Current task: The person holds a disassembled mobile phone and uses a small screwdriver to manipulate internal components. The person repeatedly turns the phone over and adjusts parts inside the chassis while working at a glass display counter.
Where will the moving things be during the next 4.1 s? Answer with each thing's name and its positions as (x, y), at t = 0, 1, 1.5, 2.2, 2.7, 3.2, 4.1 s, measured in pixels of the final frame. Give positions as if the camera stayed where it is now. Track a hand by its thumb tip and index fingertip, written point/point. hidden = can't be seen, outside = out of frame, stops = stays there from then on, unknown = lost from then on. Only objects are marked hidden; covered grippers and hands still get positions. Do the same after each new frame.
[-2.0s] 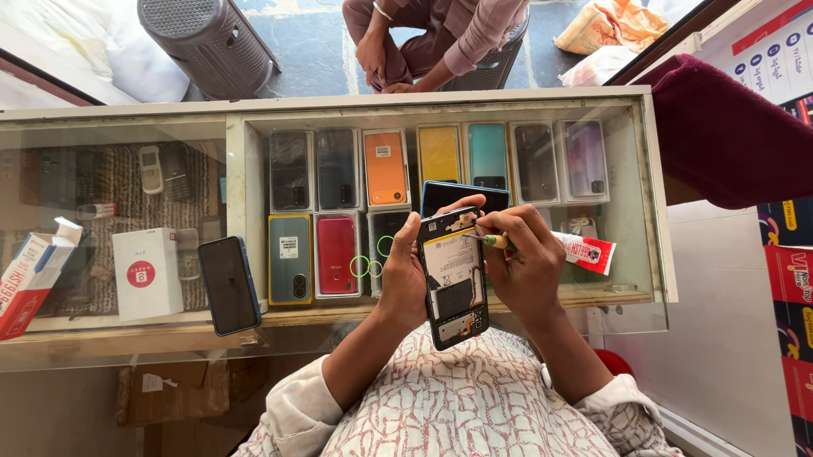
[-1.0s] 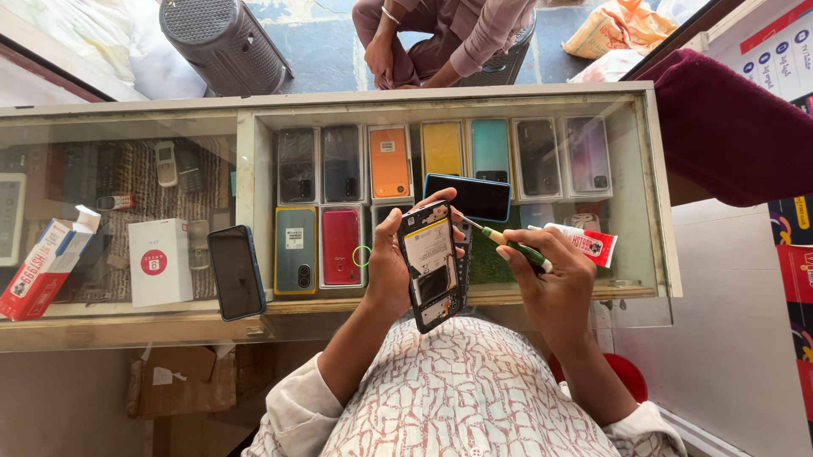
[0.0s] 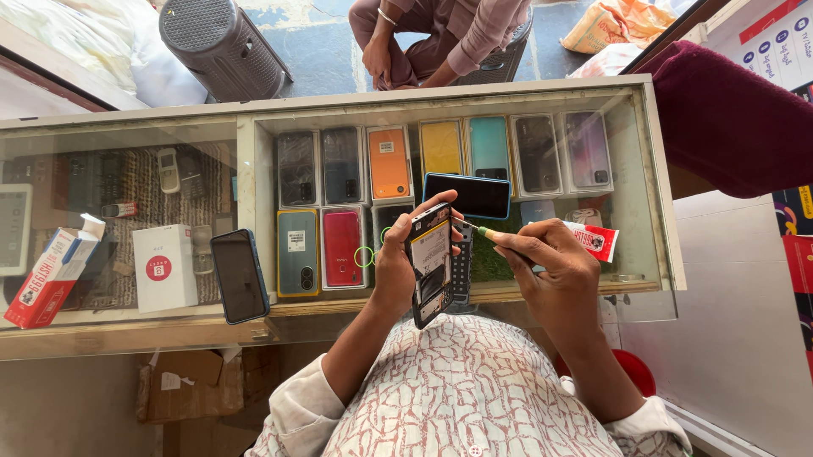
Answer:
disassembled black smartphone: (432, 265) (433, 288) (411, 283) (407, 310) (419, 310) (426, 297) (443, 276)
small green-handled screwdriver: (495, 237) (492, 253) (503, 243) (464, 269) (470, 265) (472, 260) (483, 236)
left hand: (403, 214)/(450, 194) (419, 240)/(448, 218) (377, 229)/(415, 211) (355, 266)/(412, 256) (363, 257)/(425, 245) (378, 237)/(443, 238) (410, 207)/(461, 201)
right hand: (497, 248)/(496, 231) (487, 253)/(500, 249) (509, 251)/(504, 227) (460, 270)/(459, 260) (463, 259)/(467, 255) (469, 261)/(473, 253) (466, 227)/(458, 218)

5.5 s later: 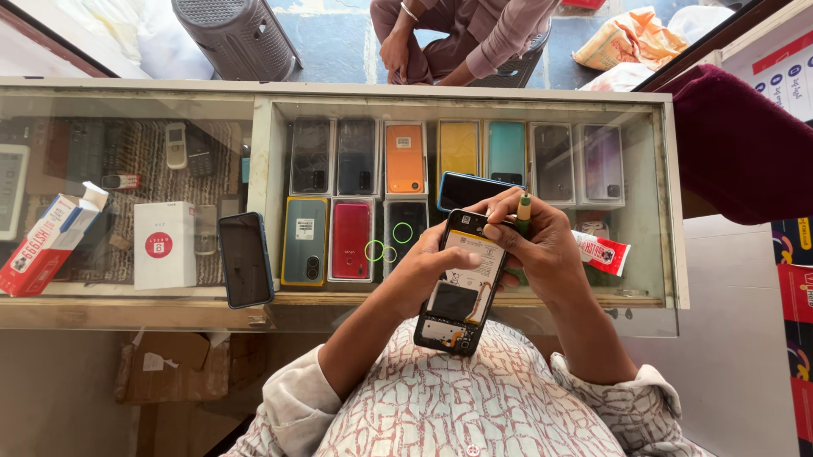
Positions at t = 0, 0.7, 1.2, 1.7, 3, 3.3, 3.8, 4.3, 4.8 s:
disassembled black smartphone: (461, 283) (457, 260) (460, 251) (459, 263) (446, 251) (434, 243) (433, 230) (434, 239) (400, 273)
small green-handled screwdriver: (523, 213) (520, 259) (521, 273) (516, 281) (503, 266) (491, 256) (487, 250) (484, 251) (512, 256)
left hand: (475, 256)/(487, 225) (476, 232)/(486, 231) (477, 240)/(480, 214) (472, 259)/(471, 226) (462, 246)/(458, 216) (448, 239)/(444, 211) (446, 227)/(444, 200) (450, 235)/(445, 212) (392, 229)/(415, 225)
right hand: (492, 226)/(494, 223) (520, 270)/(530, 254) (518, 280)/(527, 262) (520, 286)/(526, 279) (501, 258)/(508, 261) (486, 260)/(494, 252) (477, 254)/(485, 238) (489, 249)/(486, 236) (505, 261)/(507, 256)

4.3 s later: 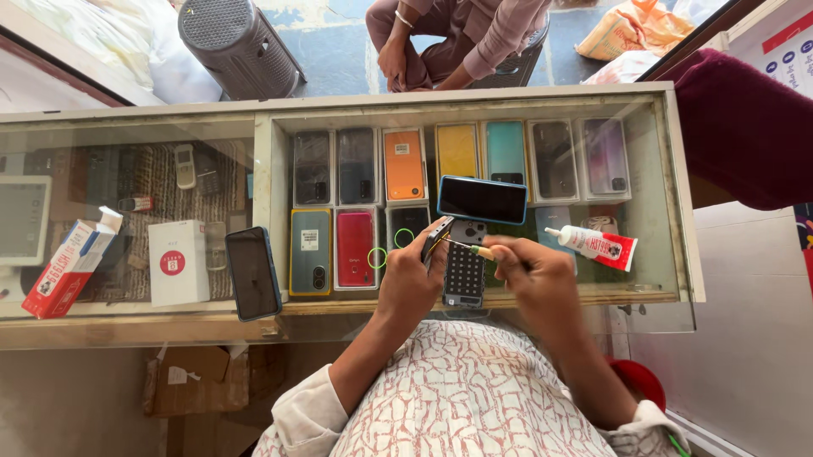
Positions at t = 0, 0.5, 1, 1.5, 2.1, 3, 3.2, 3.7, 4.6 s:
disassembled black smartphone: (436, 244) (404, 278) (383, 301) (389, 306) (400, 292) (433, 291) (446, 293) (430, 290) (410, 273)
small green-handled screwdriver: (486, 253) (518, 256) (476, 262) (472, 266) (482, 262) (488, 248) (478, 251) (459, 257) (474, 256)
left hand: (450, 239)/(445, 215) (392, 235)/(416, 231) (354, 267)/(392, 243) (371, 269)/(390, 252) (395, 256)/(377, 218) (433, 252)/(437, 255) (450, 253)/(455, 256) (444, 250)/(446, 254) (410, 234)/(413, 240)
right hand: (491, 251)/(488, 237) (511, 262)/(514, 256) (470, 265)/(476, 256) (469, 266)/(474, 261) (474, 262)/(482, 263) (477, 252)/(481, 252) (471, 259)/(475, 249) (455, 261)/(458, 250) (462, 256)/(470, 254)

